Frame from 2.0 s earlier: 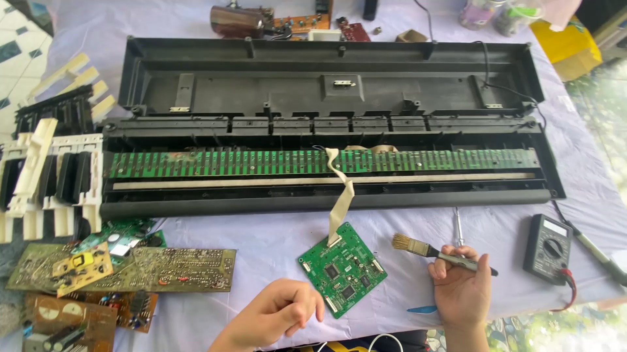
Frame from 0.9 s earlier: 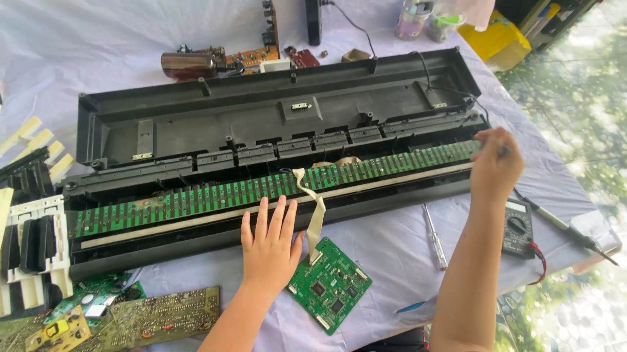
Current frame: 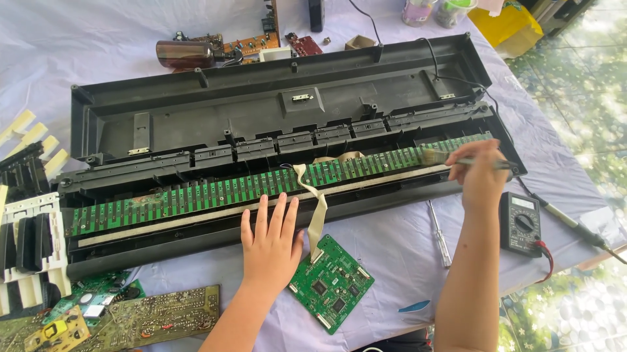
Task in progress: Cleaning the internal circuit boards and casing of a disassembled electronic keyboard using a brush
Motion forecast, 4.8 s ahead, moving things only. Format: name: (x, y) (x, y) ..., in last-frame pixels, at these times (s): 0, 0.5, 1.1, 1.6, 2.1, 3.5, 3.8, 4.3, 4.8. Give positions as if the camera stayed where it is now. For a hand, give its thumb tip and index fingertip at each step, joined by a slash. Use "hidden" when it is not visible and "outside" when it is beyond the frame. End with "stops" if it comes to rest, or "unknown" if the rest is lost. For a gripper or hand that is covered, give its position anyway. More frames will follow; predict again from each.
small paintbrush with dark handle: (464, 161) (414, 170) (389, 182) (363, 190) (370, 181) (434, 163) (465, 161) (474, 159) (493, 168)
right hand: (486, 138)/(454, 157) (443, 147)/(409, 167) (402, 164)/(381, 182) (367, 186)/(350, 200) (351, 186)/(352, 190) (425, 151)/(416, 165) (480, 147)/(457, 158) (488, 148)/(463, 153) (504, 148)/(481, 157)

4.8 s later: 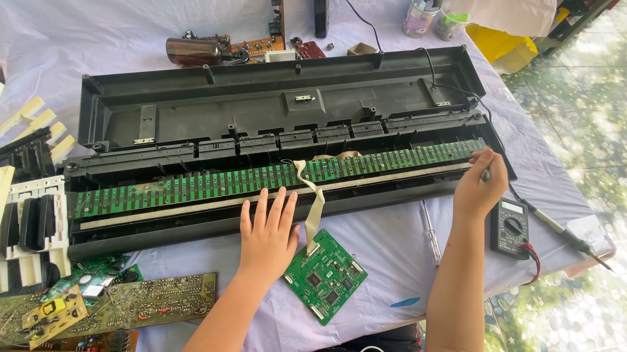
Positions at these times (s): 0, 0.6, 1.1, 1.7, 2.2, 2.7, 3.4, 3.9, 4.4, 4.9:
small paintbrush with dark handle: (484, 168) (432, 166) (402, 175) (414, 174) (439, 167) (435, 179) (452, 162) (412, 176) (385, 188) (401, 178)
right hand: (494, 149)/(473, 158) (459, 149)/(433, 155) (436, 155)/(401, 156) (435, 157)/(401, 173) (451, 154)/(423, 169) (462, 166)/(445, 157) (454, 155)/(448, 153) (426, 162)/(407, 167) (395, 171)/(379, 182) (405, 166)/(390, 177)

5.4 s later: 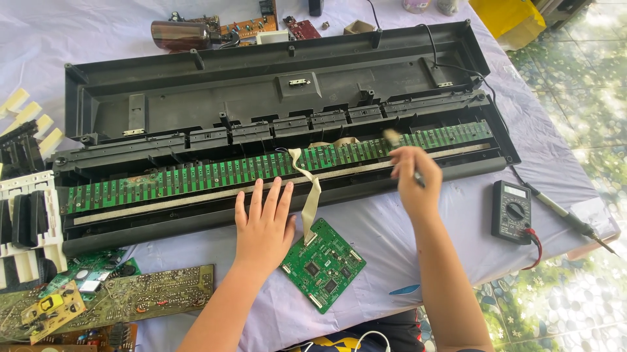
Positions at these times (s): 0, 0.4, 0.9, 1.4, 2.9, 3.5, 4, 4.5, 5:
small paintbrush with dark handle: (405, 158) (447, 155) (435, 156) (422, 157) (439, 152) (440, 152) (451, 157) (460, 155) (461, 157)
right hand: (409, 150)/(393, 157) (452, 145)/(435, 149) (455, 145)/(430, 150) (429, 147)/(410, 154) (448, 142)/(446, 135) (439, 144)/(434, 136) (447, 144)/(439, 141) (462, 144)/(451, 142) (472, 146)/(458, 144)

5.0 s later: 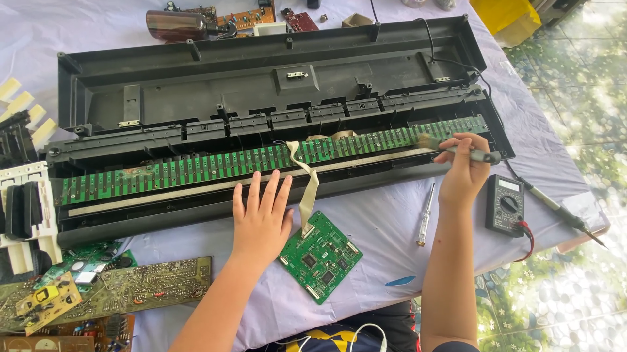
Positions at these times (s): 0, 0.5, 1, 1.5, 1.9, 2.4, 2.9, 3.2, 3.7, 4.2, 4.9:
small paintbrush with dark handle: (458, 150) (447, 149) (447, 146) (437, 152) (429, 151) (430, 148) (425, 150) (421, 152) (420, 153) (429, 150) (426, 154)
right hand: (469, 138)/(455, 137) (460, 139)/(455, 132) (458, 139)/(454, 131) (448, 142)/(444, 130) (436, 144)/(431, 131) (438, 144)/(433, 130) (436, 148)/(422, 134) (440, 149)/(417, 138) (436, 145)/(413, 147) (444, 144)/(422, 144) (449, 147)/(426, 148)

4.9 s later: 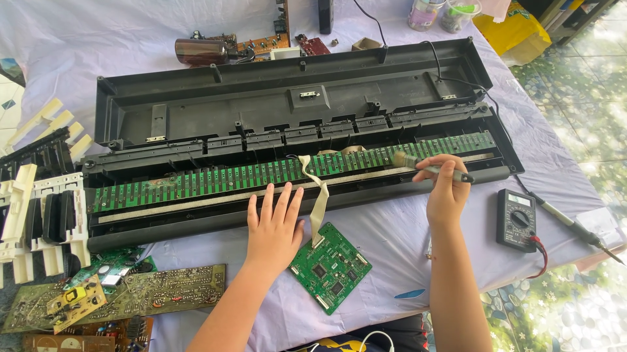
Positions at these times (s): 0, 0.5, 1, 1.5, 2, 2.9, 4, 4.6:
small paintbrush with dark handle: (432, 168) (419, 171) (415, 172) (417, 170) (413, 169) (404, 180) (406, 178) (418, 170)
right hand: (454, 161)/(432, 163) (440, 162)/(417, 167) (439, 162)/(414, 169) (437, 161)/(416, 167) (430, 163)/(406, 172) (426, 166)/(399, 179) (426, 164)/(399, 177) (435, 164)/(407, 171)

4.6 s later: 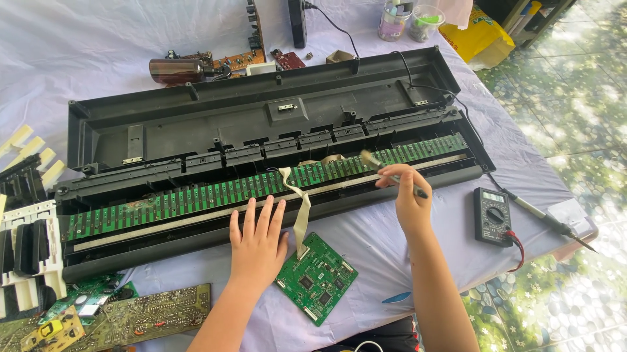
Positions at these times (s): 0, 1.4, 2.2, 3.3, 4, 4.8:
small paintbrush with dark handle: (394, 176) (378, 183) (382, 185) (359, 193) (376, 177) (390, 181)
right hand: (409, 169)/(384, 177) (388, 177)/(368, 186) (399, 173)/(374, 183) (373, 183)/(353, 182) (387, 175)/(367, 175) (412, 168)/(386, 177)

